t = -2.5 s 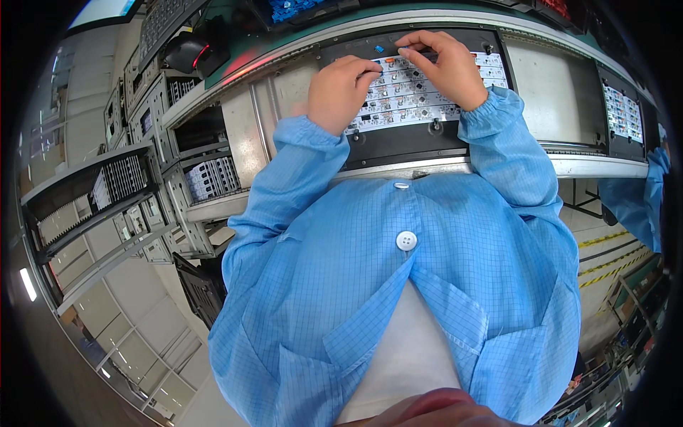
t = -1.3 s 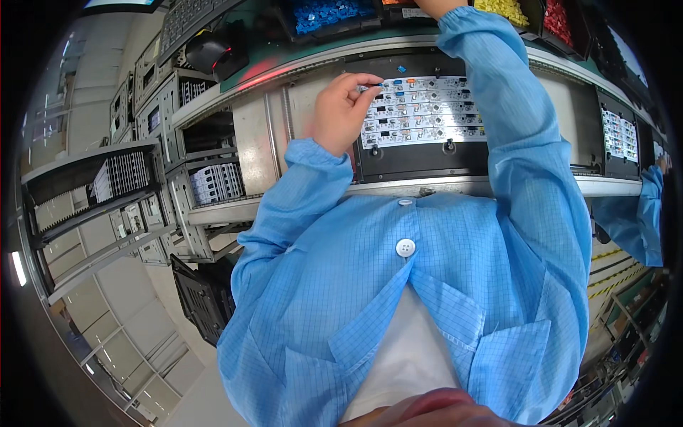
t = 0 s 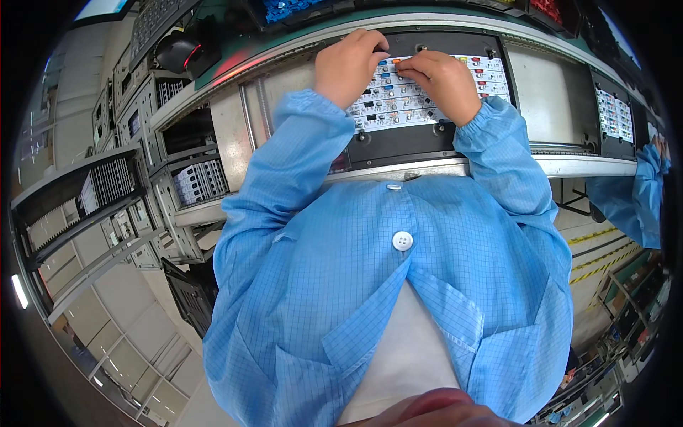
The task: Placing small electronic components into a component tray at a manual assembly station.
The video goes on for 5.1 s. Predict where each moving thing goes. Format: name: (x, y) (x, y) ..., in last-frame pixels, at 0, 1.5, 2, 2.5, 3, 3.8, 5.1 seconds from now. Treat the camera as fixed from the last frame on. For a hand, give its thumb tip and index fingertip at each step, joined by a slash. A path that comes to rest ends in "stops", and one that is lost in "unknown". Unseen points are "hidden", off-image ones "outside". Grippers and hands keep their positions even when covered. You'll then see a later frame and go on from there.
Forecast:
small blue connector: (382, 50) (352, 94) (358, 85) (358, 84) (387, 84) (409, 96) (399, 99)
small orange connector: (397, 70) (413, 74) stops
small orange connector: hidden outside (403, 79) (398, 86) (428, 85) stops
left hand: (385, 56)/(386, 47) (356, 104)/(355, 86) (355, 93)/(356, 83) (354, 92)/(358, 81) (380, 91)/(384, 80) (405, 101)/(407, 96) (343, 10)/(335, 8)
right hand: (405, 74)/(402, 65) outside (412, 83)/(412, 75) (407, 89)/(406, 81) outside outside (422, 98)/(419, 92)

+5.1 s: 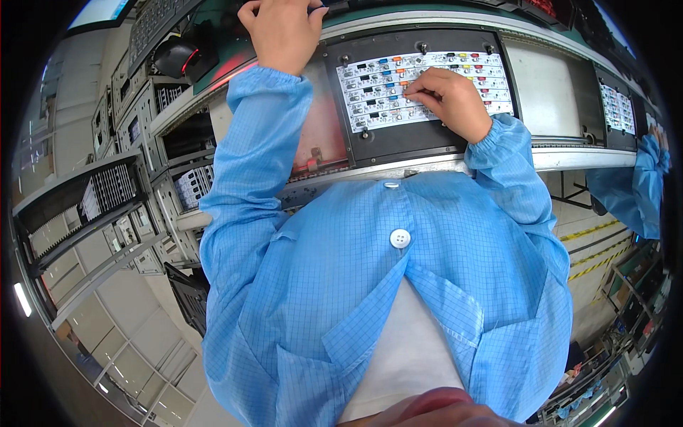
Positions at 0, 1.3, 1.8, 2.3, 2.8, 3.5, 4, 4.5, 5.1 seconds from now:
black carrier tray with populated circuit board: (420, 93) (420, 93) (420, 93) (460, 86) (583, 115) stops
black slotted carrier tray: (187, 299) (187, 299) (187, 299) (187, 299) (187, 299) (187, 299) (202, 369) (182, 297) (306, 118)
left hand: (331, 12)/(323, 11) (410, 106)/(412, 107) (379, 100)/(385, 91) (386, 82)/(383, 60) (475, 107)/(484, 86) (276, 195)/(270, 181) (216, 349)/(196, 349) (218, 312)/(199, 301) (210, 187)/(187, 175)
right hand: (415, 96)/(411, 90) (441, 71)/(438, 63) (434, 107)/(431, 100) (448, 125)/(440, 111) (502, 117)/(507, 114) (466, 139)/(467, 129) (420, 193)/(418, 185) (330, 196)/(314, 174) (380, 157)/(373, 132)

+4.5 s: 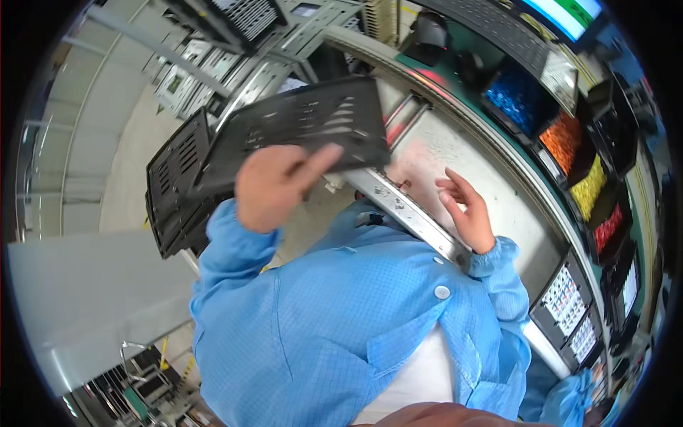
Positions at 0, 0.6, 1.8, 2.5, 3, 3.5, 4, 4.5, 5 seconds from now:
black slotted carrier tray: (297, 130) (434, 148) (446, 176) stops
white circuit board panel: hidden hidden (252, 9) (441, 131) (448, 123) (456, 117) (463, 149) (453, 168) (454, 172)
left hand: (303, 175)/(326, 148) (381, 110)/(380, 87) (251, 11)/(257, 2) (394, 75)/(415, 63) (404, 61)/(431, 52) (418, 57)/(446, 51) (445, 93)/(464, 65) (452, 128)/(464, 110) (456, 132)/(471, 124)
right hand: (450, 194)/(447, 175) (478, 204)/(479, 190) (524, 211)/(535, 199) (503, 153)/(498, 141) (517, 140)/(519, 131) (534, 153)/(537, 131) (541, 194)/(551, 179) (533, 192)/(539, 186) (532, 198)/(535, 190)

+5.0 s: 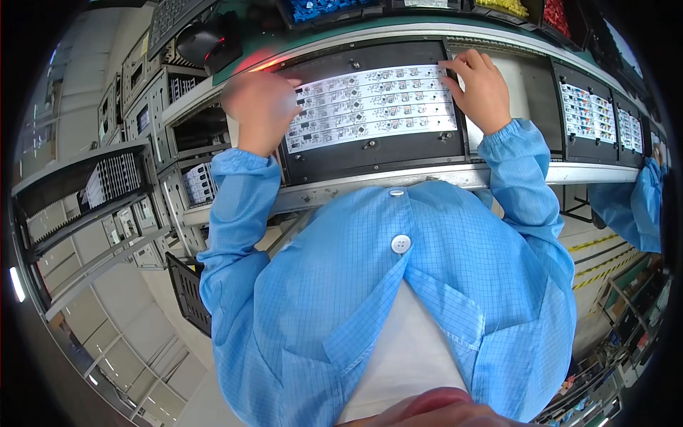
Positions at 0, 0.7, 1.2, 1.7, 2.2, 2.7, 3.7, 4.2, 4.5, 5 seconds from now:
left hand: (300, 108)/(302, 85) (344, 91)/(344, 73) (354, 136)/(366, 131) (323, 110)/(330, 90) (285, 115)/(277, 84) (316, 129)/(331, 92) outside outside outside (398, 47)/(408, 38)
right hand: (448, 76)/(442, 65) (437, 132)/(441, 117) (442, 122)/(441, 116) (445, 125)/(444, 118) (450, 125)/(448, 117) (489, 91)/(483, 87) unknown

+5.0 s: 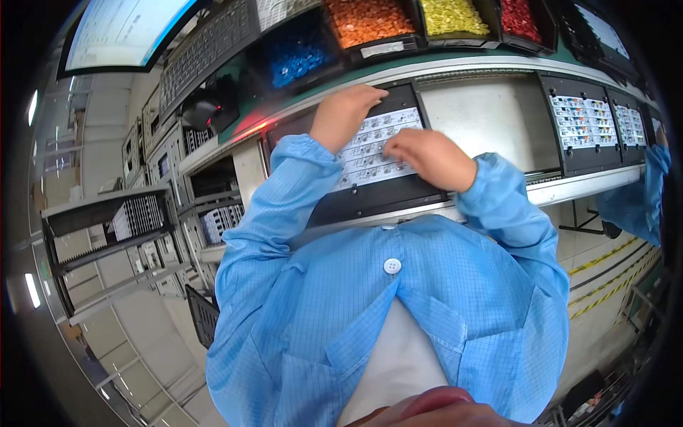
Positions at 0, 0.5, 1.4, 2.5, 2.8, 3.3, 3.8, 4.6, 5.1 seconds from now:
small yellow connector: hidden (360, 117) (344, 133) (360, 132) stops
small yellow connector: hidden hidden hidden (331, 143) (334, 140) (339, 135) (354, 140) (371, 138) (371, 138)
small red connector: hidden hidden (359, 134) (355, 137) (354, 135) (361, 133) (376, 128) stops
small red connector: hidden hidden hidden hidden hidden hidden (399, 111) (379, 131) (381, 129)
left hand: (375, 102)/(383, 93) (359, 104)/(365, 97) (345, 132)/(345, 127) (341, 130)/(345, 123) (342, 130)/(344, 124) (345, 120)/(353, 113) (360, 134)/(360, 126) stops
right hand: (397, 146)/(390, 143) (404, 126)/(396, 126) (387, 117)/(374, 108) (376, 121)/(373, 114) (376, 120)/(374, 114) (382, 121)/(379, 116) (404, 110)/(391, 103) (390, 126)/(388, 121) (391, 124)/(389, 118)

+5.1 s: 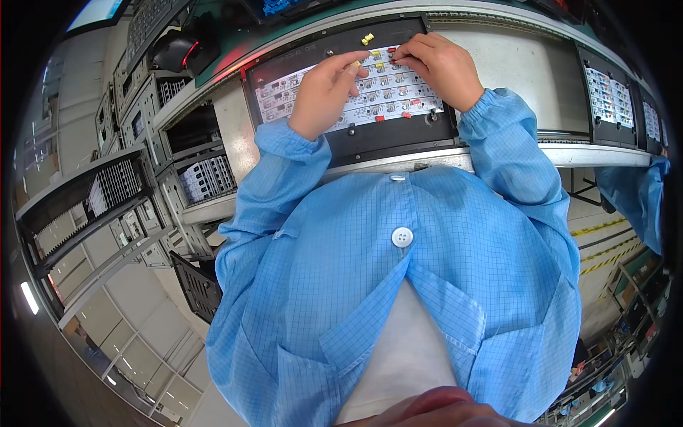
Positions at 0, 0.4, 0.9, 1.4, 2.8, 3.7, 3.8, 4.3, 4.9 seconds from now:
small yellow connector: (356, 64) (364, 62) (373, 64) (388, 71) (401, 73) stops
small yellow connector: (365, 41) (365, 41) (365, 41) (365, 41) (377, 40) (401, 80) (402, 81) (406, 82) (406, 88)
small yellow connector: (369, 36) (369, 36) (369, 36) (369, 36) (369, 36) (369, 36) (369, 36) (369, 36) (388, 38)
small red connector: (394, 61) (397, 57) (401, 56) (412, 56) stops
small red connector: (416, 101) (416, 101) (416, 101) (423, 96) (412, 66) stops
small red connector: (407, 114) (407, 114) (407, 114) (407, 114) (407, 114) (426, 106) (422, 108) (436, 81) (419, 82)
left hand: (355, 70)/(366, 56) (362, 69)/(366, 59) (370, 71)/(373, 62) (384, 75)/(384, 68) (377, 47)/(371, 39) (397, 82)/(394, 78) (396, 83)/(393, 80) (400, 92)/(403, 88) (387, 36)/(383, 34)
right hand: (403, 60)/(400, 52) (404, 57)/(402, 51) (406, 56)/(405, 49) (426, 89)/(424, 80) (418, 67)/(414, 60) (430, 102)/(430, 91) (426, 109)/(428, 98) (438, 85)/(433, 75) (427, 82)/(426, 74)

